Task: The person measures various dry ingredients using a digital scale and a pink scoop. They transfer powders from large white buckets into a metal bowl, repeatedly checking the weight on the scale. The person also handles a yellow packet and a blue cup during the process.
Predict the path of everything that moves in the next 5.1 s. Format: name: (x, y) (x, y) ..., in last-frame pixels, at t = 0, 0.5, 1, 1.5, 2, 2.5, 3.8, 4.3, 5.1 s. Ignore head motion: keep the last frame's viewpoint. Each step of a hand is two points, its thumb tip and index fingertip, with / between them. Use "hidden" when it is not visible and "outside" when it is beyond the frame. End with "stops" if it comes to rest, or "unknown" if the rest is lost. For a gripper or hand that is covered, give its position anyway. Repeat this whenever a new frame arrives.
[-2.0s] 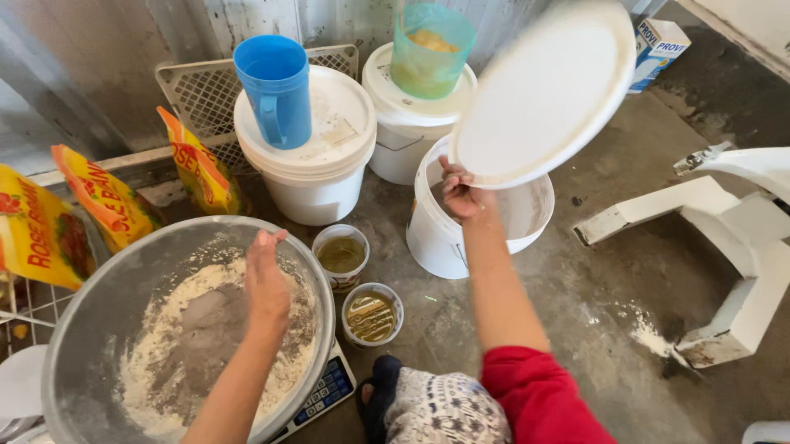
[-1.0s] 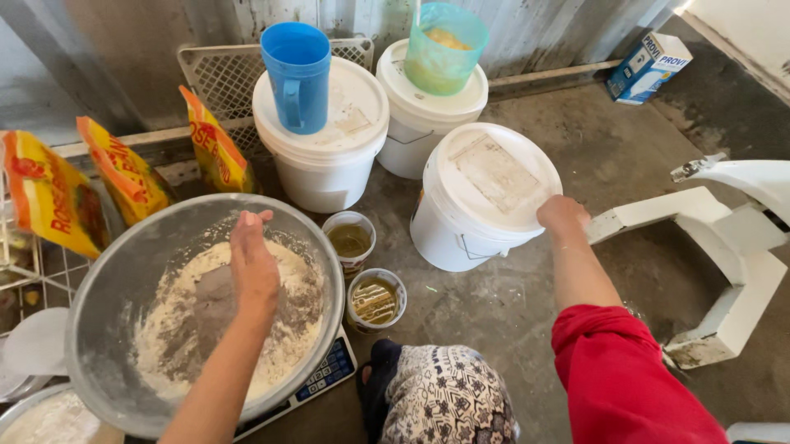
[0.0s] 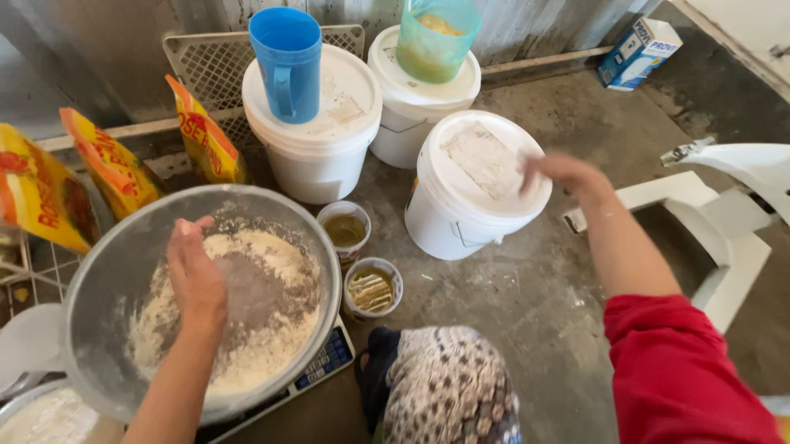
large metal bowl of flour and brown powder: (202, 303) (216, 291) (283, 237) (525, 126) (528, 126) hidden hidden hidden hidden
left hand: (185, 229)/(209, 223) (134, 266)/(106, 274) (95, 189)/(139, 214) (425, 61)/(423, 91) (335, 64)/(314, 75) outside outside outside outside
right hand: (519, 163)/(519, 177) (296, 225)/(316, 189) (408, 172)/(401, 176) (602, 85)/(596, 98) (407, 71)/(404, 55) (76, 378)/(91, 383) outside outside outside

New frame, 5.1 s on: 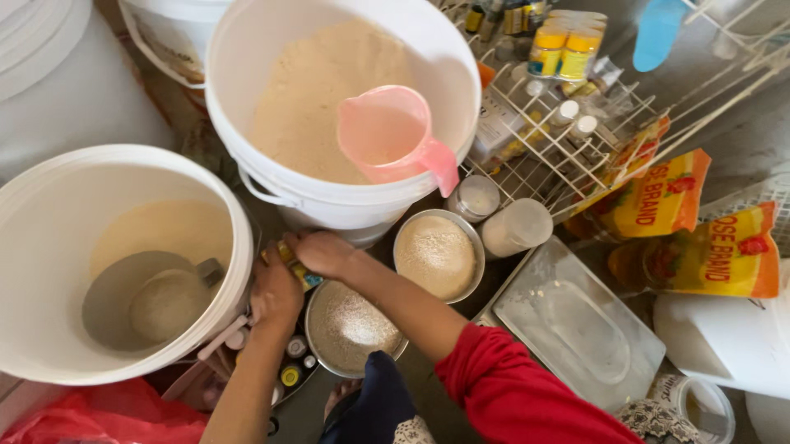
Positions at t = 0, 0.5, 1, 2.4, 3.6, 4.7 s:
wrapped pack of yellow jars: (296, 264) (280, 267) (287, 266) (292, 254) (285, 244) (285, 244)
small yellow jar with white lid: hidden hidden hidden (289, 290) (172, 393) (756, 306)
small metal spoon: hidden hidden hidden hidden (254, 366) (639, 178)
left hand: (288, 264)/(269, 237) (271, 279)/(263, 242) (277, 279)/(266, 252) (302, 307)/(279, 271) (189, 369)/(164, 375) (613, 129)/(636, 151)
right hand: (295, 251)/(286, 237) (280, 244)/(289, 231) (311, 253)/(313, 251) (300, 293)/(295, 290) (268, 373)/(252, 355) (741, 319)/(764, 281)

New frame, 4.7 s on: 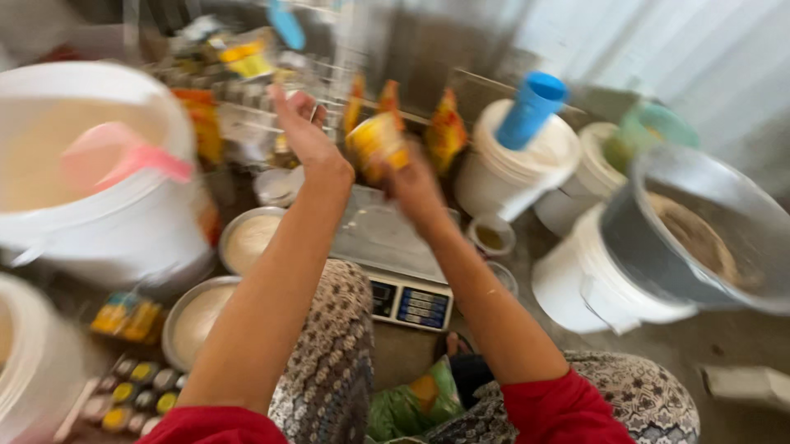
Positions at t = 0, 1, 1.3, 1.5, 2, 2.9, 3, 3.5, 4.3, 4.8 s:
small yellow jar with white lid: (378, 144) (525, 246) (428, 232) (405, 232) (403, 237) hidden hidden hidden hidden hidden
small metal spoon: (314, 113) (345, 167) (353, 181) (358, 189) (308, 190) (160, 192) (123, 242) hidden hidden hidden
left hand: (269, 92)/(300, 99) (424, 178)/(437, 193) (349, 161)/(368, 174) (340, 167)/(357, 174) (413, 155)/(412, 167) (178, 187)/(158, 177) (136, 240)/(110, 227) outside outside outside
right hand: (379, 156)/(386, 131) (520, 248)/(540, 232) (422, 246)/(428, 220) (402, 254)/(398, 218) (408, 243)/(397, 200) (413, 229)/(406, 220) (409, 225)/(403, 214) (402, 228)/(405, 210) (399, 224)/(399, 210) (384, 214)/(384, 200)

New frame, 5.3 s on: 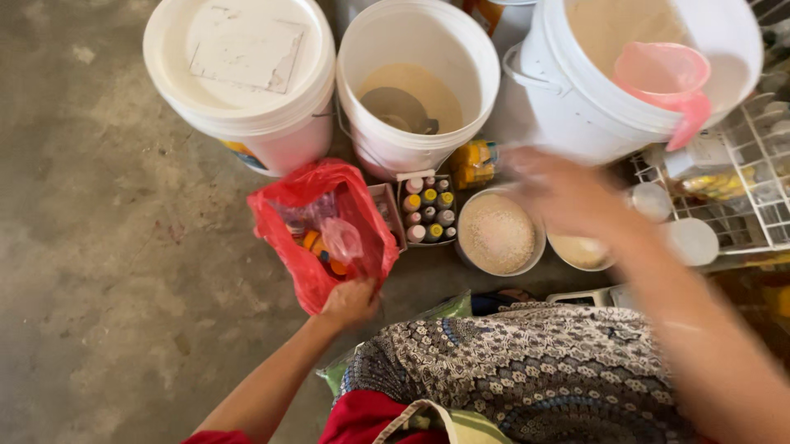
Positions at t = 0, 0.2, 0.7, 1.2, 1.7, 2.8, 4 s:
red plastic bag: (325, 234) (312, 232) (316, 249) (292, 249) (299, 234) (304, 247) hidden
small clear plastic bag: (342, 239) (342, 239) (342, 239) (342, 239) (342, 239) (335, 224) hidden
small yellow container: hidden hidden hidden hidden hidden (273, 217) (680, 332)
left hand: (380, 293)/(372, 285) (379, 312)/(365, 288) (280, 330)/(280, 318) (276, 224)/(267, 228) (279, 222)/(265, 219) (279, 217)/(269, 212) (634, 298)/(635, 291)
right hand: (516, 204)/(507, 168) (345, 266)/(333, 253) (390, 286)/(388, 283) (384, 287)/(384, 285) (388, 273)/(389, 271) (370, 265)/(356, 242) (686, 349)/(698, 330)

